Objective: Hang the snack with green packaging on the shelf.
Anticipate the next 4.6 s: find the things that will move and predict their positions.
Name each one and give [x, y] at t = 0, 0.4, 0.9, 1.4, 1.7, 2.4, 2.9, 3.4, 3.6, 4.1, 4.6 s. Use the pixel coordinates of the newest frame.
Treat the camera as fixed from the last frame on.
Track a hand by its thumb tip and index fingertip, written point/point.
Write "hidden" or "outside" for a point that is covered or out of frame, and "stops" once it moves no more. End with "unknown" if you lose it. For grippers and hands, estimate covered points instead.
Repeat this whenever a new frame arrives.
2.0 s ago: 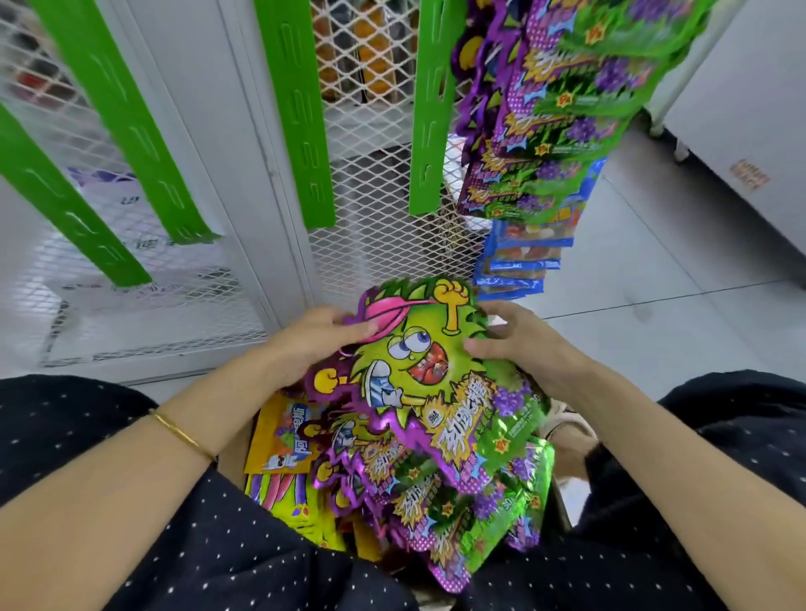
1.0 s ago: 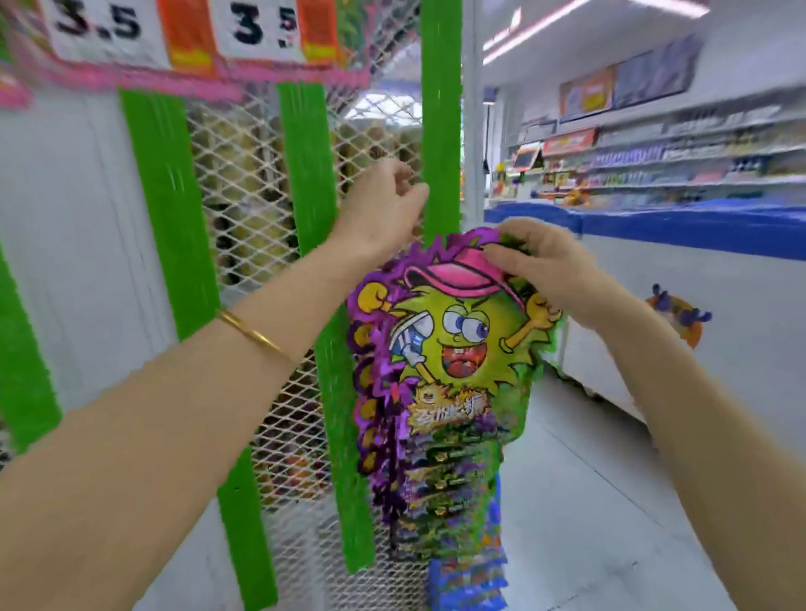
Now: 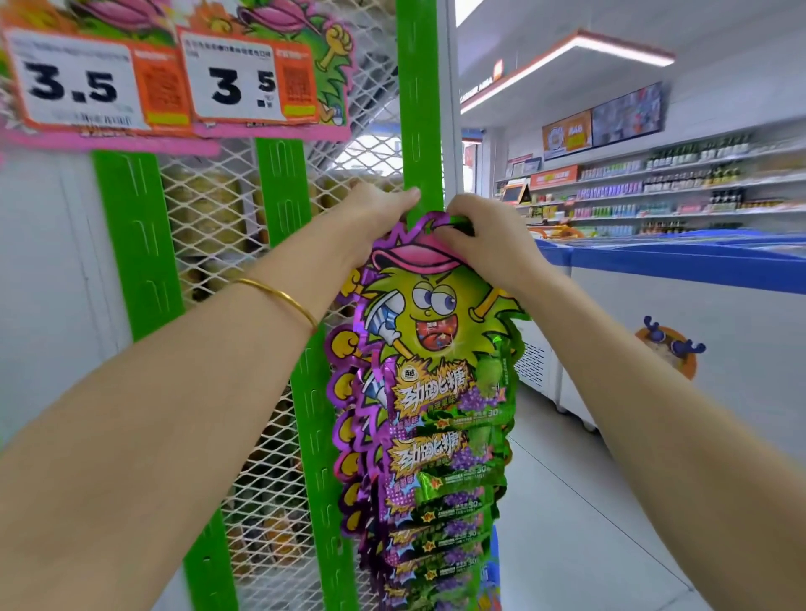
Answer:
green and purple monster candy pouch: [436, 325] [437, 344] [440, 405] stops
green and purple monster candy pouch: outside outside outside outside outside outside outside outside outside [462, 349] [451, 270]
left hand: [428, 189]/[399, 207] [409, 254]/[403, 228] outside outside outside outside outside outside outside [406, 189]/[402, 185] [427, 154]/[418, 178]
right hand: [434, 223]/[441, 221] [438, 251]/[463, 242] outside outside outside outside outside outside [376, 608]/[391, 608] [471, 238]/[468, 235] [439, 157]/[443, 154]

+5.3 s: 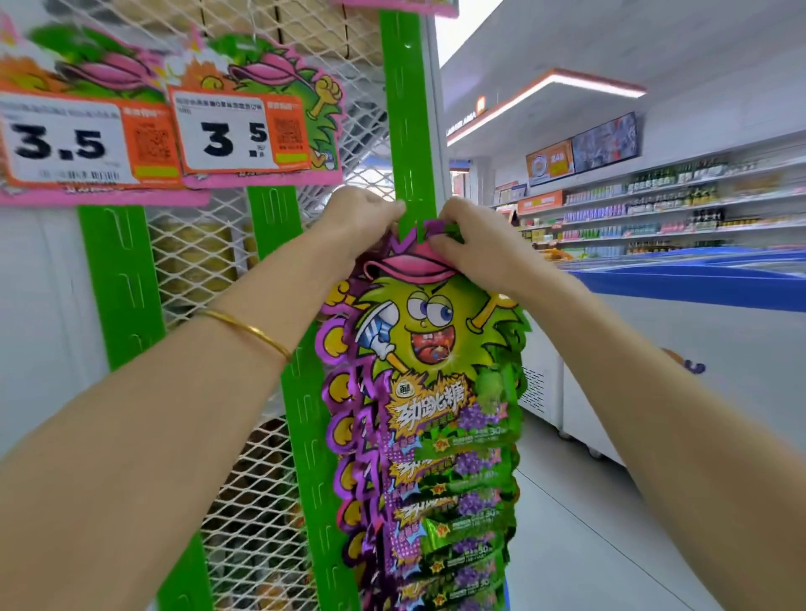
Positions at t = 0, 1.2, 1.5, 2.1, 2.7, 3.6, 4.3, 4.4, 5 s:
green and purple monster candy pouch: [435, 343] hidden hidden hidden [451, 417] stops
green and purple monster candy pouch: hidden outside outside outside [440, 476] [434, 263] [436, 285] [440, 298] [431, 343]
left hand: [404, 202]/[401, 215] outside outside outside [408, 231]/[390, 222] [404, 151]/[393, 166] [398, 148]/[396, 164] [400, 158]/[397, 173] [372, 602]/[373, 543]
right hand: [426, 232]/[437, 226] outside outside outside [450, 322]/[459, 310] [418, 156]/[436, 159] [423, 173]/[441, 176] [420, 187]/[440, 190] [402, 609]/[404, 582]

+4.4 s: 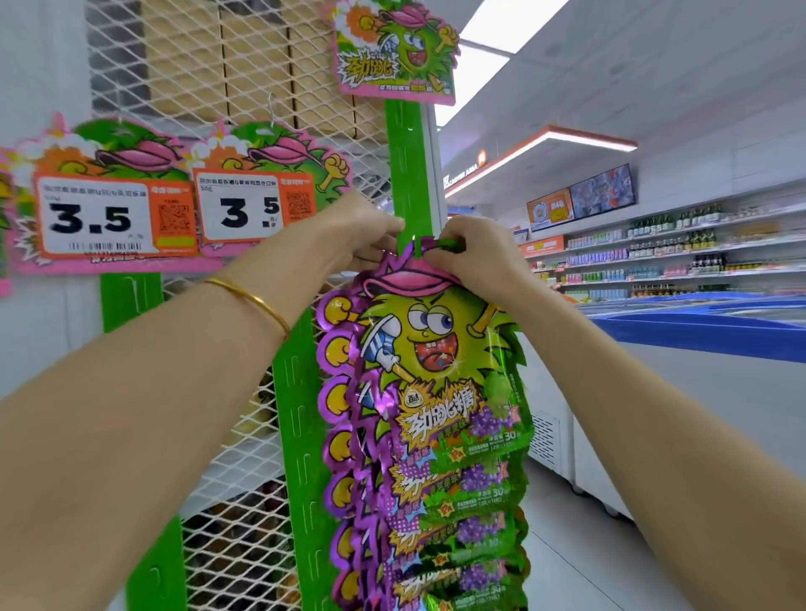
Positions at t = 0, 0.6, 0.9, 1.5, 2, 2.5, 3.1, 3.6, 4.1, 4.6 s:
green and purple monster candy pouch: [441, 359] [430, 413] [430, 413] [430, 413] [430, 413] [430, 413] [430, 413] [430, 413] [430, 413] hidden
green and purple monster candy pouch: hidden hidden hidden hidden outside outside [439, 287] [436, 284] [426, 317] [442, 373]
left hand: [403, 224]/[400, 237] outside outside outside outside [387, 488]/[386, 468] [383, 161]/[389, 177] [392, 169]/[393, 176] [394, 198]/[389, 195] [410, 383]/[421, 341]
right hand: [422, 250]/[440, 253] outside outside outside outside [429, 548]/[427, 531] [439, 182]/[440, 183] [420, 172]/[428, 171] [420, 207]/[435, 211] [441, 356]/[446, 339]

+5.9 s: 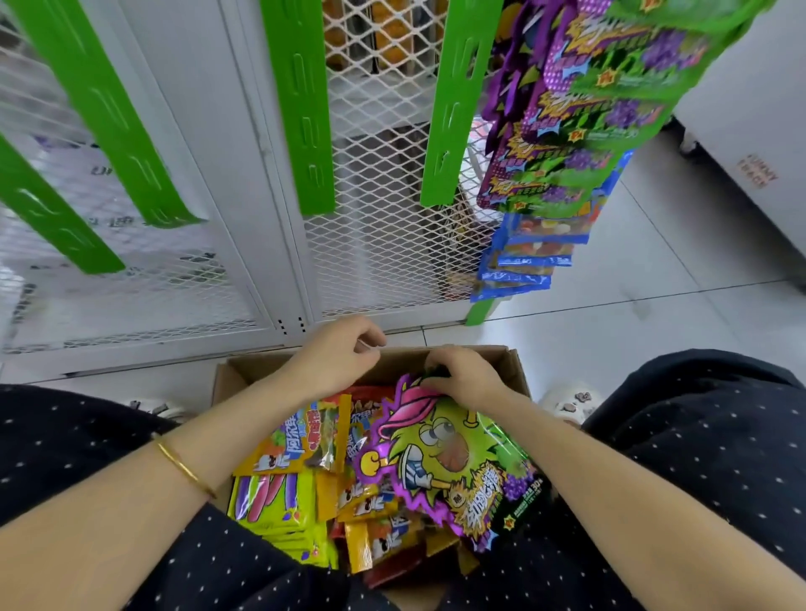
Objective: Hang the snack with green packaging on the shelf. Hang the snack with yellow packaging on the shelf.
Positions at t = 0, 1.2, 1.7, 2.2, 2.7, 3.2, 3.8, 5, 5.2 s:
yellow gummy candy packet: hidden hidden hidden hidden hidden hidden hidden [432, 304] [415, 281]

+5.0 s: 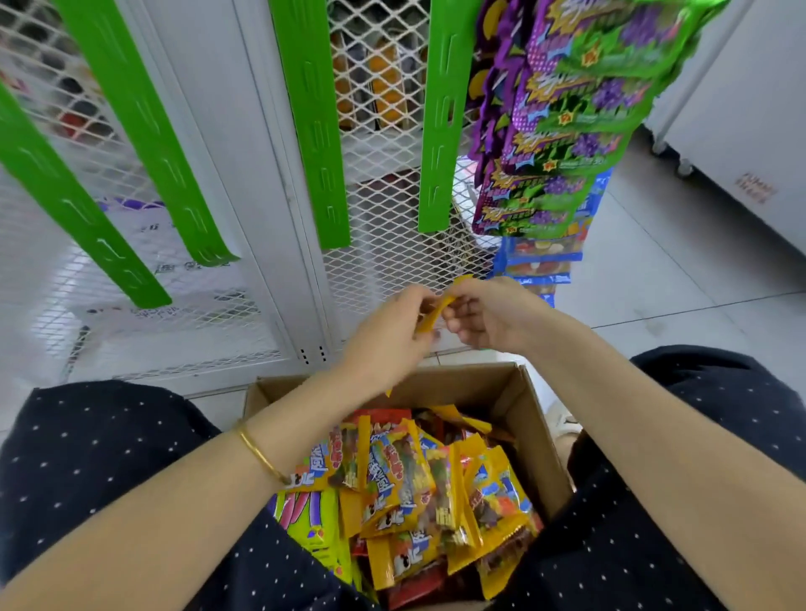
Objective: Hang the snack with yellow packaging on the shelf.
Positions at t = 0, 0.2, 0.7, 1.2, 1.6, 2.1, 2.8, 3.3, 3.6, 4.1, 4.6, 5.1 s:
yellow gummy candy packet: [435, 315] [419, 290] [423, 228] [430, 235] [436, 242] [442, 225] [430, 243] [432, 236] stops
yellow gummy candy packet: hidden hidden hidden hidden hidden hidden hidden [433, 491] [433, 491] [422, 490] [486, 357] [425, 275]
left hand: [445, 328]/[438, 298] [400, 260]/[398, 265] [408, 216]/[410, 213] [412, 213]/[406, 198] [421, 193]/[420, 217] [432, 197]/[436, 217] [425, 204]/[426, 221] [396, 238]/[380, 195] [384, 253]/[373, 224] [385, 277]/[373, 257] [422, 334]/[412, 317] [409, 249]/[415, 246]
right hand: [445, 292]/[444, 309] [464, 223]/[476, 250] [439, 211]/[448, 213] [437, 217]/[444, 216] [443, 219]/[447, 223] [454, 192]/[466, 219] [457, 226]/[456, 246] [443, 413]/[454, 413] [442, 448]/[449, 445] [440, 456]/[444, 449] [511, 323]/[501, 304] [455, 262]/[453, 224]

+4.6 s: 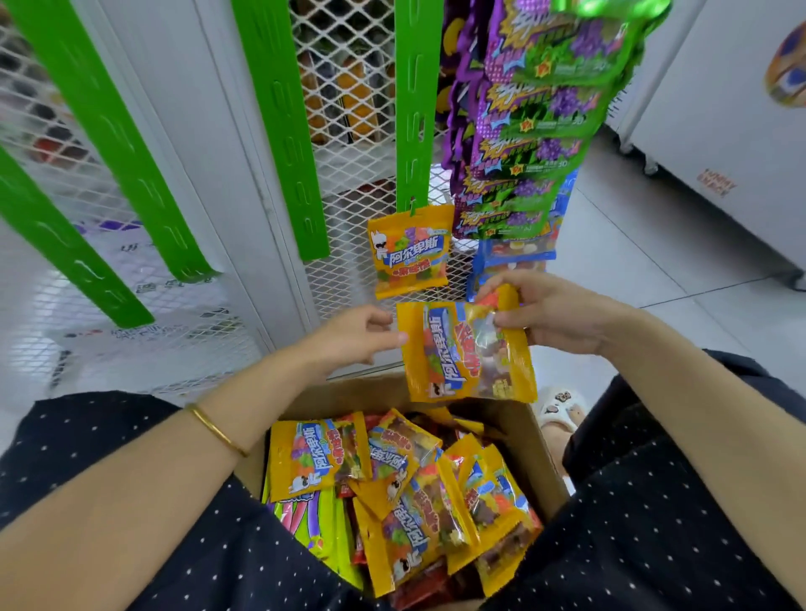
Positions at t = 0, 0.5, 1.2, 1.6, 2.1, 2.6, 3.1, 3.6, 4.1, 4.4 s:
yellow gummy candy packet: [466, 350] [405, 276] [447, 232] [432, 229] [422, 243] [422, 224] [431, 224] [410, 234] [418, 238] [419, 242]
left hand: [406, 334]/[396, 319] [389, 253]/[394, 250] [423, 144]/[406, 158] [424, 148]/[417, 162] [411, 169]/[401, 183] [369, 217]/[366, 180] [387, 235]/[381, 195] [382, 180]/[382, 160] [405, 171]/[400, 193] [405, 172]/[399, 192]
right hand: [489, 318]/[478, 300] [433, 263]/[430, 227] [450, 180]/[446, 183] [439, 163]/[441, 177] [432, 189]/[436, 201] [451, 240]/[475, 234] [468, 213]/[487, 211] [440, 200]/[447, 220] [456, 198]/[457, 224] [459, 198]/[460, 226]

